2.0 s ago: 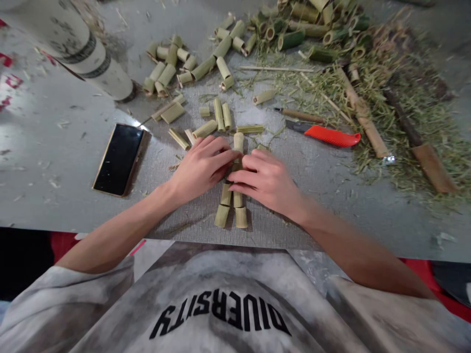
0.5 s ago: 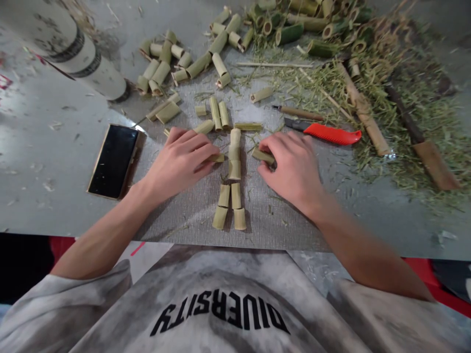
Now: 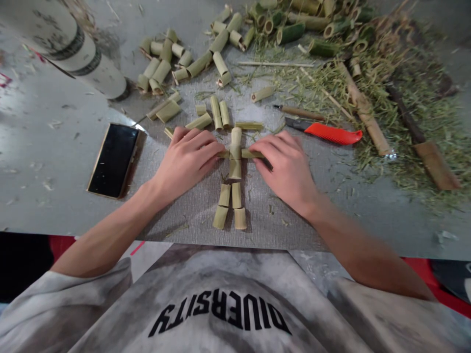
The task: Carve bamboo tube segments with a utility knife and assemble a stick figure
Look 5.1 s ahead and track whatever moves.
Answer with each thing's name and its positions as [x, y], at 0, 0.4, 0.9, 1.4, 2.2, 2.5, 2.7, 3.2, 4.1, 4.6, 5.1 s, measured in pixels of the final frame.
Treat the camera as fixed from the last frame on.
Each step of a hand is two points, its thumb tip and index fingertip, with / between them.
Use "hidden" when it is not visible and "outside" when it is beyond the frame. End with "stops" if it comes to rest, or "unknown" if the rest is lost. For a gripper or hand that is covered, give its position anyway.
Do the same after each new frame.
small pale bamboo tube: [224, 195] [224, 195] [225, 195] [226, 193] [229, 185] stops
stout pale bamboo tube: [220, 217] [220, 217] [220, 217] [220, 217] [220, 217] [221, 217] [221, 214] [215, 208] stops
stout pale bamboo tube: [240, 219] [240, 219] [240, 219] [240, 219] [240, 219] [240, 221] [240, 229] [245, 222] [247, 214] stops
left hand: [217, 152]/[223, 155] [218, 151]/[224, 153] [215, 194]/[225, 200] [220, 202]/[229, 200] [223, 200]/[228, 195] [219, 215]/[226, 217] [212, 231]/[223, 233] [214, 223]/[208, 224] [215, 224]/[209, 223] [215, 224]/[211, 222] [215, 224]/[213, 222]
right hand: [256, 157]/[248, 154] [256, 157]/[247, 155] [242, 201]/[240, 197] [239, 208]/[238, 200] [239, 206]/[240, 198] [242, 230]/[241, 217] [245, 244]/[233, 227] [246, 254]/[253, 236] [246, 244]/[249, 228] stops

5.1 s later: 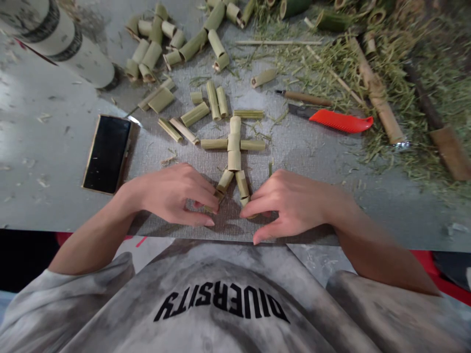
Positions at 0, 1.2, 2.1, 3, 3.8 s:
peeled pale bamboo tube: [194, 114] [194, 114] [194, 114] [198, 110] [128, 63]
left hand: [214, 219]/[213, 217] [216, 201]/[228, 197] [217, 203]/[229, 199] [187, 130]/[199, 122] [124, 74]/[106, 39]
right hand: [248, 242]/[248, 222] [244, 217]/[234, 201] [244, 221]/[236, 199] [279, 141]/[289, 101] [290, 142]/[304, 109]

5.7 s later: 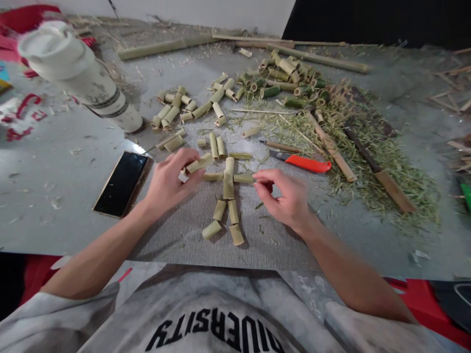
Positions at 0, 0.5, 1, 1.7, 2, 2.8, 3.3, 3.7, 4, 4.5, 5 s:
peeled pale bamboo tube: [199, 164] [208, 171] [195, 147] [187, 143] [189, 145] [185, 143] [189, 152] [190, 153] [195, 151] [200, 160] [198, 147]
dark green bamboo tube: [270, 92] [270, 92] [245, 109] [200, 139] [200, 145] [205, 145] [233, 174] [232, 178] [216, 152] [213, 157] [210, 157]
left hand: [201, 169]/[200, 162] [205, 174]/[209, 169] [193, 155]/[193, 137] [188, 148]/[190, 145] [192, 149]/[190, 149] [190, 149]/[185, 153] [191, 158]/[194, 142] [192, 158]/[194, 142] [197, 158]/[196, 147] [198, 162]/[200, 152] [194, 155]/[194, 147]

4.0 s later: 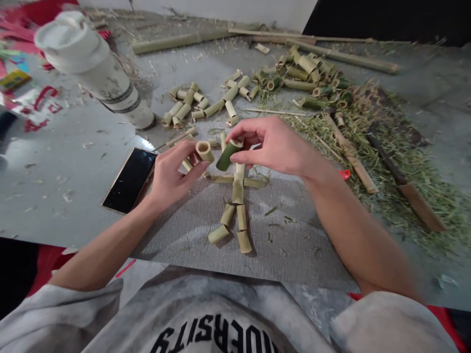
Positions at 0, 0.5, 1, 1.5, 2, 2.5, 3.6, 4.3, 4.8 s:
peeled pale bamboo tube: [205, 152] [211, 162] [209, 147] [205, 140] stops
dark green bamboo tube: [228, 155] [224, 160] [222, 159] [218, 157] [211, 156] stops
partly shaved green bamboo tube: [311, 103] [311, 103] [311, 103] [311, 103] [320, 94] [329, 83] [290, 139] [239, 188] [236, 189]
left hand: [208, 160]/[207, 148] [208, 164]/[212, 154] [204, 156]/[205, 147] [208, 167]/[214, 156] [207, 165]/[209, 157] [207, 166]/[210, 156] [211, 170]/[208, 161] stops
right hand: [226, 161]/[227, 148] [222, 160]/[222, 161] [224, 161]/[221, 161] [216, 164]/[222, 156] [316, 105]/[306, 92] [320, 96]/[318, 82] [281, 157]/[278, 135] [229, 179]/[245, 180] [227, 179]/[243, 179]

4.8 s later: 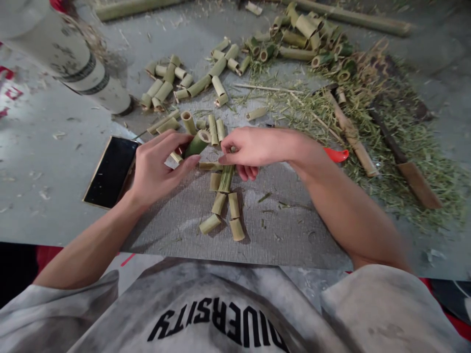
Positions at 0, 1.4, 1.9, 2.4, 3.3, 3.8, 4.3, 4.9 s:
dark green bamboo tube: [197, 144] [178, 154] [177, 146] [173, 146] stops
partly shaved green bamboo tube: [227, 176] [193, 155] [194, 151] [190, 150] stops
short green bamboo tube: hidden hidden hidden hidden hidden hidden [397, 47] [312, 79]
right hand: [217, 166]/[233, 165] [199, 153]/[204, 146] unknown

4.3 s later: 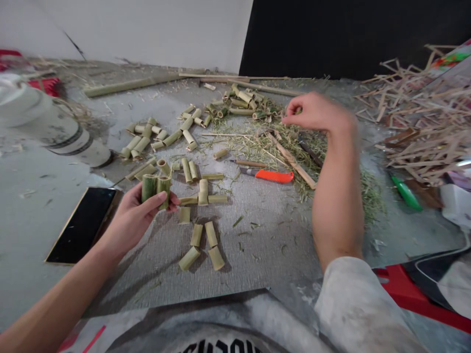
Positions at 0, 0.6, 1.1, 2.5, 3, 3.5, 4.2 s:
dark green bamboo tube: [149, 189] [149, 189] [150, 188] [149, 186] [102, 173] [105, 173] [112, 173]
partly shaved green bamboo tube: [163, 192] [164, 192] [164, 191] [163, 190] [118, 170] [121, 172] [127, 173]
short green bamboo tube: [284, 118] [249, 132] [218, 141] stops
narrow green bamboo tube: hidden hidden hidden hidden hidden [290, 91] [227, 143]
left hand: [169, 192]/[167, 190] [170, 191]/[168, 190] [171, 190]/[168, 190] [167, 190]/[165, 189] [119, 168]/[119, 170] [123, 171]/[122, 170] [131, 173]/[129, 173]
right hand: [283, 124]/[289, 124] [250, 114]/[248, 114] [266, 111]/[267, 113] [272, 118]/[269, 115] [273, 123]/[273, 119] [287, 75]/[282, 94] [222, 125]/[222, 125]

